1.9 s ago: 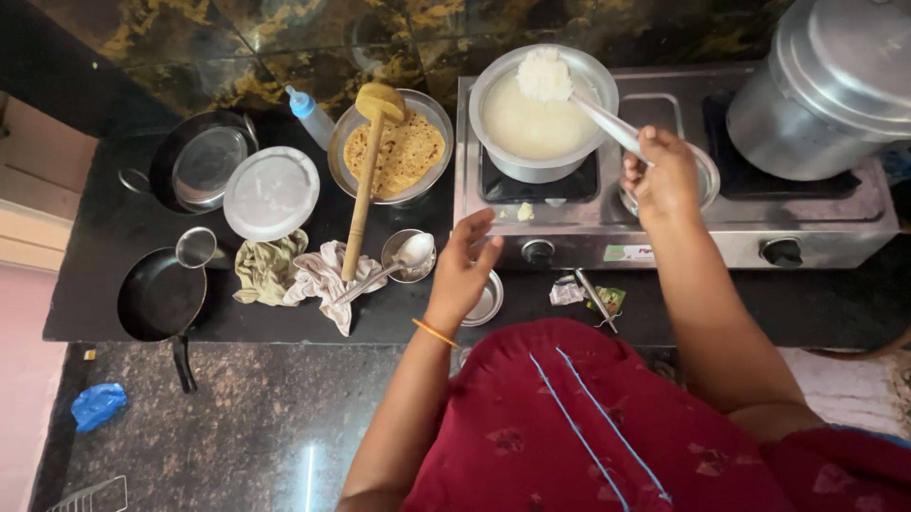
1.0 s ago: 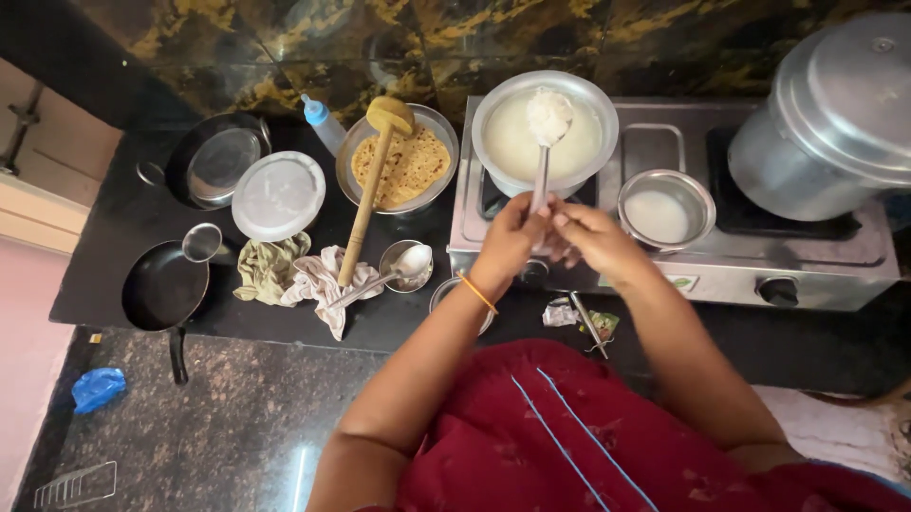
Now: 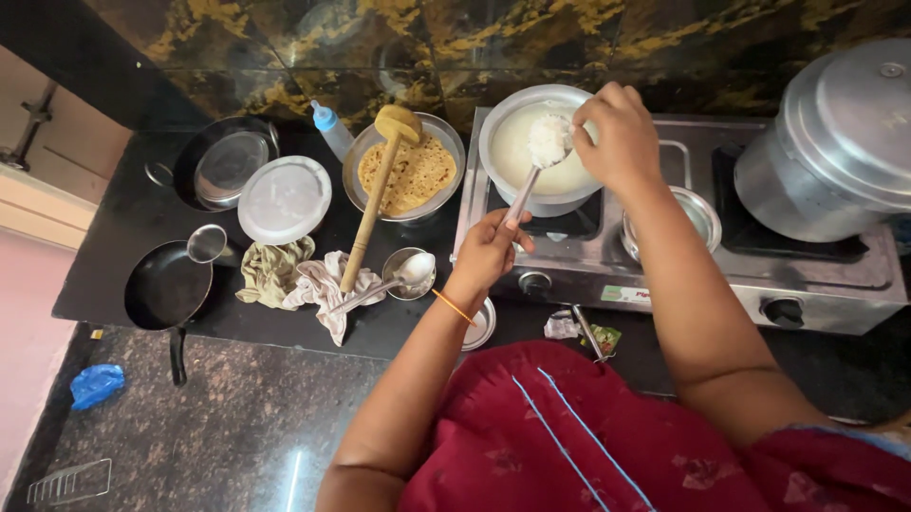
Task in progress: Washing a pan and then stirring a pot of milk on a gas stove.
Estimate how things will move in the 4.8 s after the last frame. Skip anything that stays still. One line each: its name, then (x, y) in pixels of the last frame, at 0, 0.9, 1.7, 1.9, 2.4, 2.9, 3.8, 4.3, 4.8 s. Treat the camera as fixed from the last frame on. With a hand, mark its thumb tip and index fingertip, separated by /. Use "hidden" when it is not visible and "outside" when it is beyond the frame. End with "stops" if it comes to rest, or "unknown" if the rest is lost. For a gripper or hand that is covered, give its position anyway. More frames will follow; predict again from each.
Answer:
long steel serving spoon: (531, 181) (524, 180) (523, 171) (537, 163) (583, 148) (589, 166) (601, 162) (625, 142) (627, 140)
left hand: (514, 219)/(529, 218) (510, 218)/(525, 215) (510, 213)/(512, 200) (520, 216)/(521, 193) (566, 242)/(546, 212) (554, 296)/(531, 297) (554, 292)/(531, 293) (552, 292)/(530, 291) (539, 278)/(523, 276)
right hand: (576, 133)/(577, 127) (591, 122)/(584, 124) (592, 159)/(597, 162) (551, 197)/(543, 206) (582, 193)/(580, 189) (615, 178)/(615, 175) (611, 171)/(625, 172) (644, 158)/(651, 159) (657, 161)/(654, 152)

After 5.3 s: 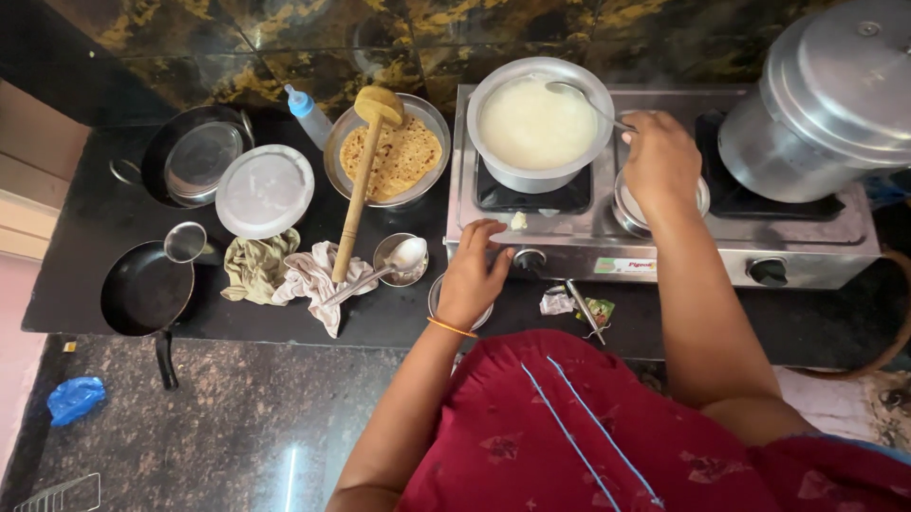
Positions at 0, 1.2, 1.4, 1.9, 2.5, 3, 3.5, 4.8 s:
long steel serving spoon: (601, 111) (592, 136) (615, 108) (591, 141) (597, 118) (614, 126) (623, 127) (505, 224)
left hand: (511, 253)/(502, 226) (515, 257)/(508, 230) (514, 258)/(509, 232) (506, 260)/(501, 234) (504, 260)/(499, 234) (502, 259)/(495, 234) (506, 262)/(500, 236) (539, 289)/(525, 268)
right hand: (631, 134)/(626, 121) (633, 148)/(627, 159) (648, 135)/(644, 134) (610, 134)/(609, 148) (641, 134)/(631, 142) (660, 149)/(643, 120) (666, 169)/(647, 134) (568, 241)/(538, 238)

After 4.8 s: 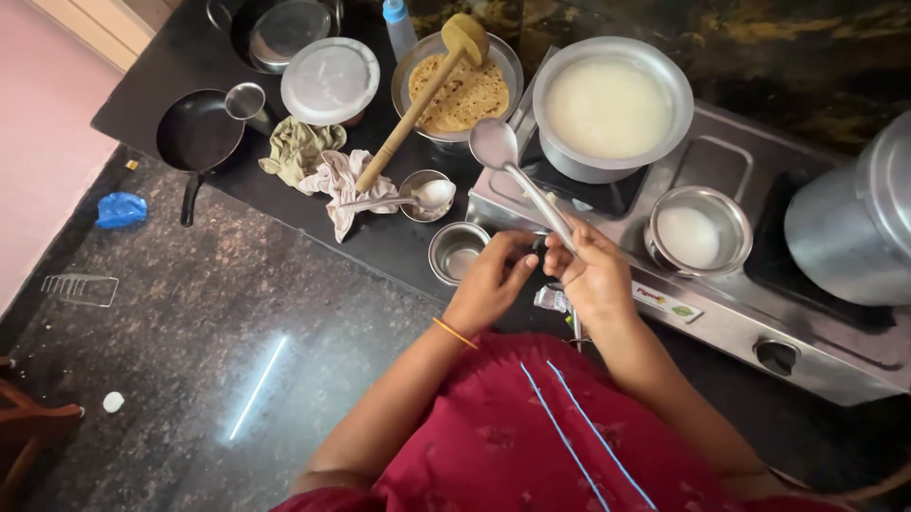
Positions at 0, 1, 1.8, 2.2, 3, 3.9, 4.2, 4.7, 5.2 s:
long steel serving spoon: (531, 191) (503, 200) (508, 188) (512, 182) (451, 167) (455, 135) (716, 163) outside outside
black stove knob: (539, 245) (539, 245) (561, 244) stops
left hand: (534, 261)/(531, 237) (514, 234)/(511, 224) (513, 224)/(512, 217) (517, 222)/(516, 214) (464, 203)/(462, 194) (424, 176)/(433, 161) (481, 207)/(493, 197) (574, 239)/(585, 228) (619, 264)/(631, 252)
right hand: (583, 229)/(557, 217) (521, 251)/(515, 243) (551, 249)/(566, 260) (547, 248)/(562, 261) (466, 220)/(461, 233) (470, 176)/(459, 183) (675, 240)/(661, 237) outside outside

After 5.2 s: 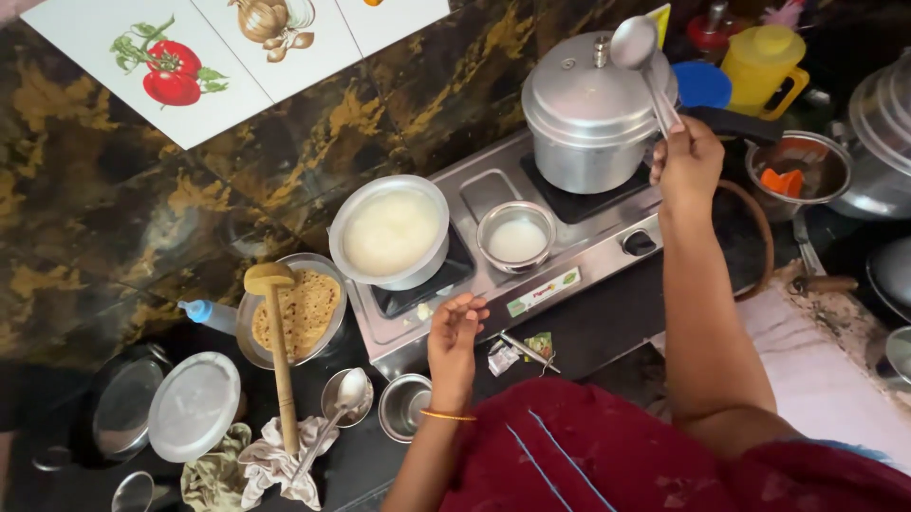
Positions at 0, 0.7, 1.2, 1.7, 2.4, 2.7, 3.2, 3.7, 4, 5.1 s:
long steel serving spoon: (656, 94) (670, 92) (648, 96) (695, 86) (648, 77) (607, 87) (366, 230) (251, 394) (273, 383) (428, 221)
left hand: (471, 313)/(470, 298) (493, 308)/(490, 293) (501, 307)/(498, 293) (502, 309)/(498, 295) (482, 320)/(476, 305) (450, 335)/(444, 319) (371, 389)/(364, 376) (294, 454)/(286, 441) (300, 440)/(294, 425) (357, 352)/(352, 339)
right hand: (681, 122)/(667, 117) (699, 116)/(687, 112) (682, 117)/(676, 121) (706, 124)/(695, 117) (665, 119)/(660, 114) (610, 136)/(601, 117) (403, 271)/(396, 263) (297, 407)/(291, 401) (313, 395)/(306, 398) (488, 220)/(466, 214)

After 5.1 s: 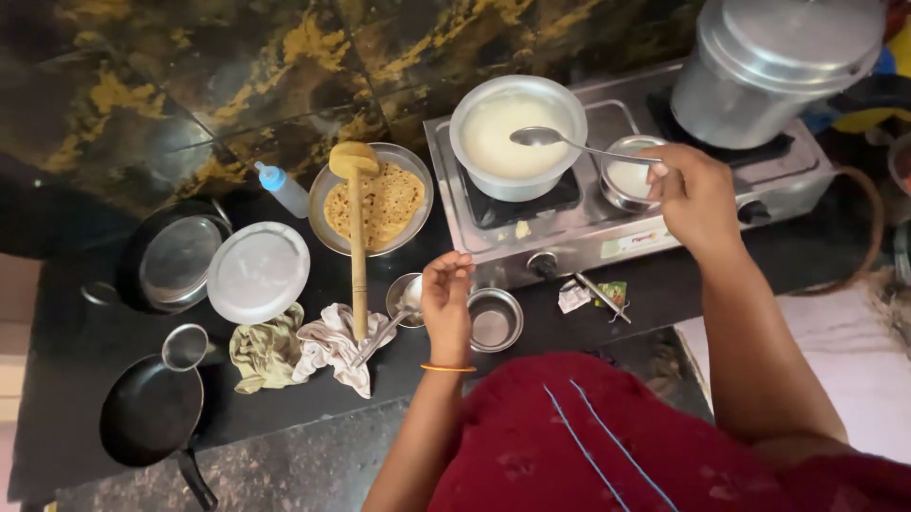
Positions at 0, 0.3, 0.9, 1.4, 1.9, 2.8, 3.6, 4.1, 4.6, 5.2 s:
long steel serving spoon: (592, 151) (584, 149) (537, 154) (564, 138) (560, 165) (570, 145) (551, 122) (554, 157) (562, 153) (569, 139)
left hand: (462, 273)/(458, 258) (472, 272)/(465, 260) (482, 276)/(472, 265) (471, 283)/(459, 270) (470, 278)/(461, 264) (473, 276)/(464, 262) (449, 294)/(439, 279) (454, 289)/(443, 274) (470, 278)/(461, 264) (470, 280)/(461, 266)
right hand: (666, 166)/(642, 153) (658, 149)/(624, 136) (579, 159)/(554, 150) (587, 142)/(585, 139) (598, 160)/(594, 166) (626, 154)/(614, 161) (578, 132)/(570, 126) (579, 136)/(576, 149) (613, 150)/(610, 160) (623, 143)/(615, 154)

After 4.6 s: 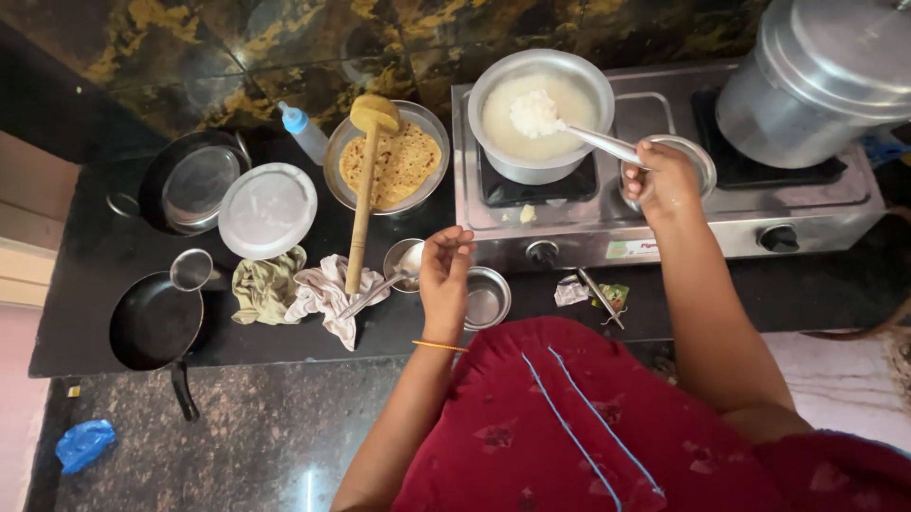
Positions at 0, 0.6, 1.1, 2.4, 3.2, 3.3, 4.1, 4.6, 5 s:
long steel serving spoon: (587, 137) (596, 123) (591, 119) (577, 141) (576, 132) (578, 128) (606, 113) (601, 104) (581, 113)
left hand: (463, 249)/(458, 233) (463, 250)/(458, 235) (461, 253)/(456, 237) (462, 250)/(457, 233) (456, 248)/(450, 233) (466, 244)/(457, 225) (485, 223)/(466, 240) (593, 247)/(577, 210) (641, 227)/(627, 206)
right hand: (641, 143)/(636, 153) (652, 137)/(642, 147) (650, 136)/(638, 145) (594, 137)/(599, 142) (632, 140)/(629, 154) (638, 138)/(632, 152) (662, 129)/(649, 145) (644, 127)/(639, 128) (613, 142)/(605, 133)

